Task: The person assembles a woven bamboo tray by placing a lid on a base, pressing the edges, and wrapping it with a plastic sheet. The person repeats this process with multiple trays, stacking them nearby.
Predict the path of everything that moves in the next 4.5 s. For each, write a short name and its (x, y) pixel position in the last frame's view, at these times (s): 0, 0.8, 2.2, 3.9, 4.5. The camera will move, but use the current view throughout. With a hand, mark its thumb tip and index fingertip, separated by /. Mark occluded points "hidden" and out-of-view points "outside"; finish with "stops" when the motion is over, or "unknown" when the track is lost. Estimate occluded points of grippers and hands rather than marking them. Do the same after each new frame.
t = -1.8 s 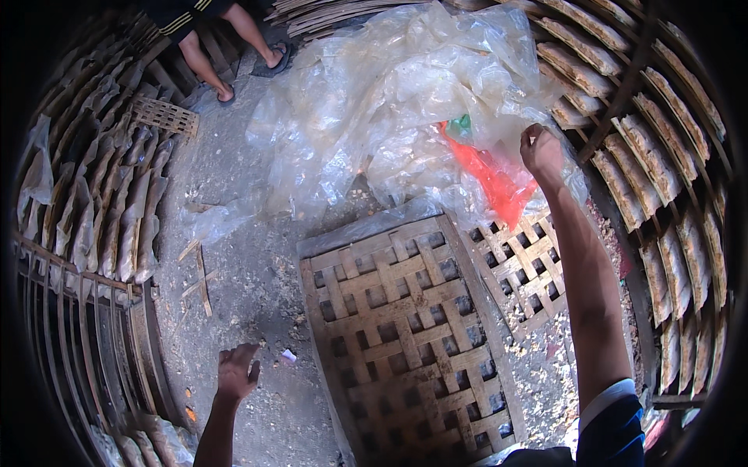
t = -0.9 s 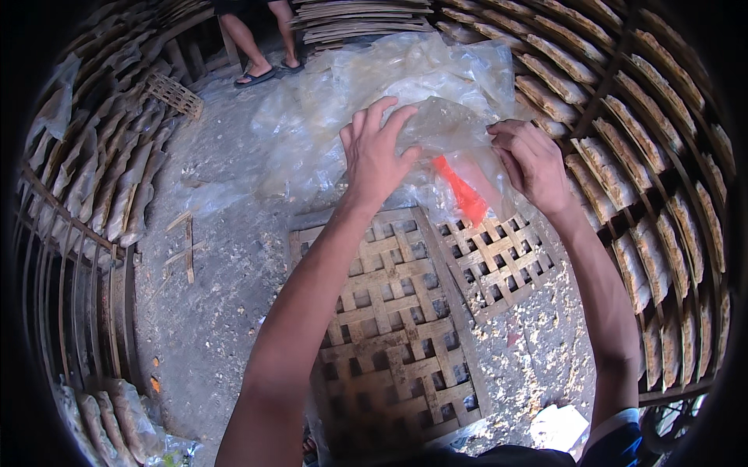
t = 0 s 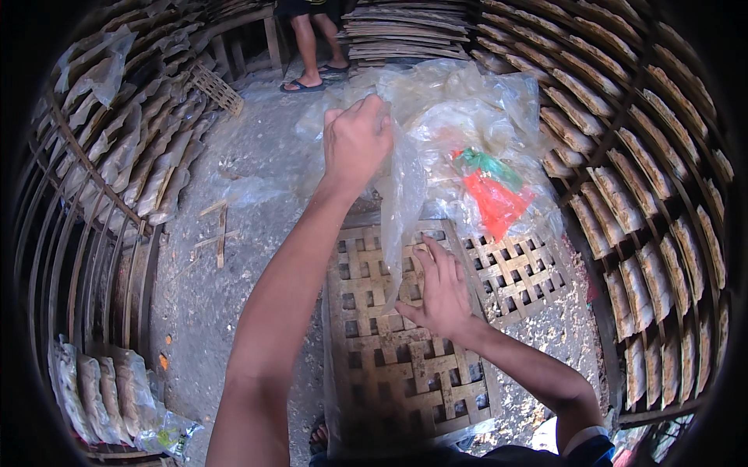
translucent plastic sheet: (402, 204) (409, 183) (404, 336) (391, 340) (398, 335)
left hand: (386, 121)/(380, 113) (332, 179)/(327, 177) (327, 332)/(317, 317) (297, 290)/(301, 300) (319, 309)/(320, 315)
right hand: (397, 313)/(414, 257) (505, 206)/(504, 188) (497, 396)/(498, 380) (480, 377)/(494, 360) (476, 339)/(488, 318)

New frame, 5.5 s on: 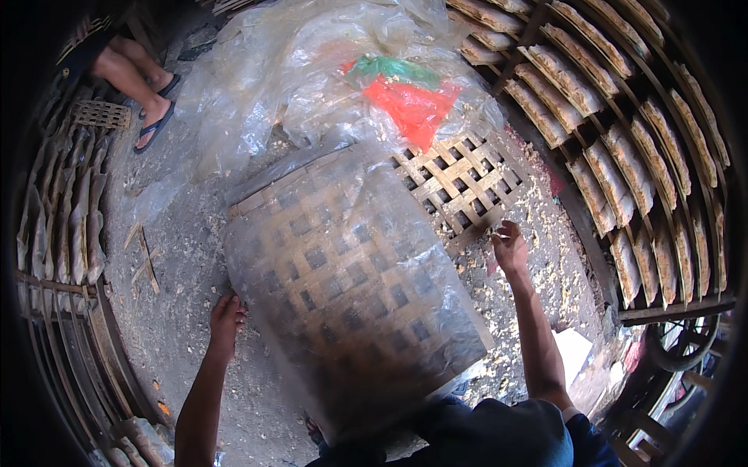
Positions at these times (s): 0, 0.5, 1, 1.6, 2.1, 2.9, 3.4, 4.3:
woven bamboo tray: (456, 184) (468, 173) (494, 160) (519, 169) (545, 193) (592, 164) (590, 155) (600, 158)
left hand: (236, 296)/(240, 299) (240, 298)/(248, 297) (235, 294)/(248, 299) (240, 294)/(254, 301) (238, 295)/(252, 300) (231, 291)/(246, 298) (221, 287)/(237, 290) (223, 279)/(217, 269)
right hand: (493, 238)/(502, 224) (488, 215)/(485, 217) (540, 186)/(530, 176) (588, 198)/(576, 181) (624, 227)/(616, 217) (701, 201)/(707, 185) (699, 196)/(699, 189) (698, 210)/(699, 203)

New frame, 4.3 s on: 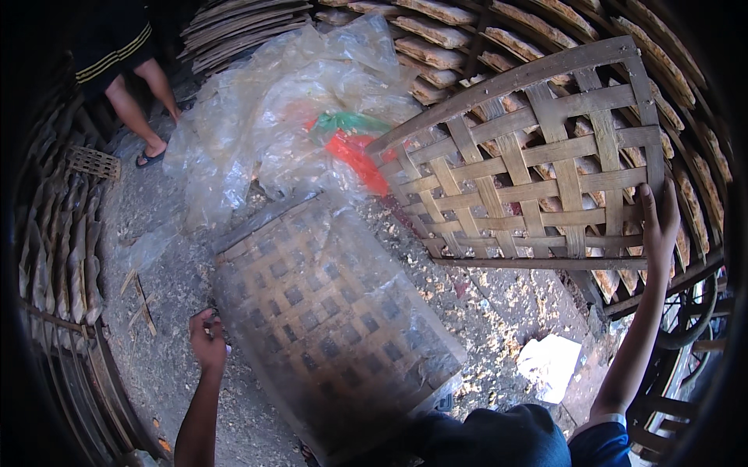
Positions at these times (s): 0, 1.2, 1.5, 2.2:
woven bamboo tray: (526, 169) (311, 179) (291, 284) (322, 315)
left hand: (215, 321)/(209, 313) (179, 232)/(212, 239) (180, 273)/(214, 284) (267, 357)/(265, 356)
right hand: (646, 185)/(650, 179) (478, 205)/(476, 179) (386, 302)/(372, 310) (414, 399)/(400, 396)

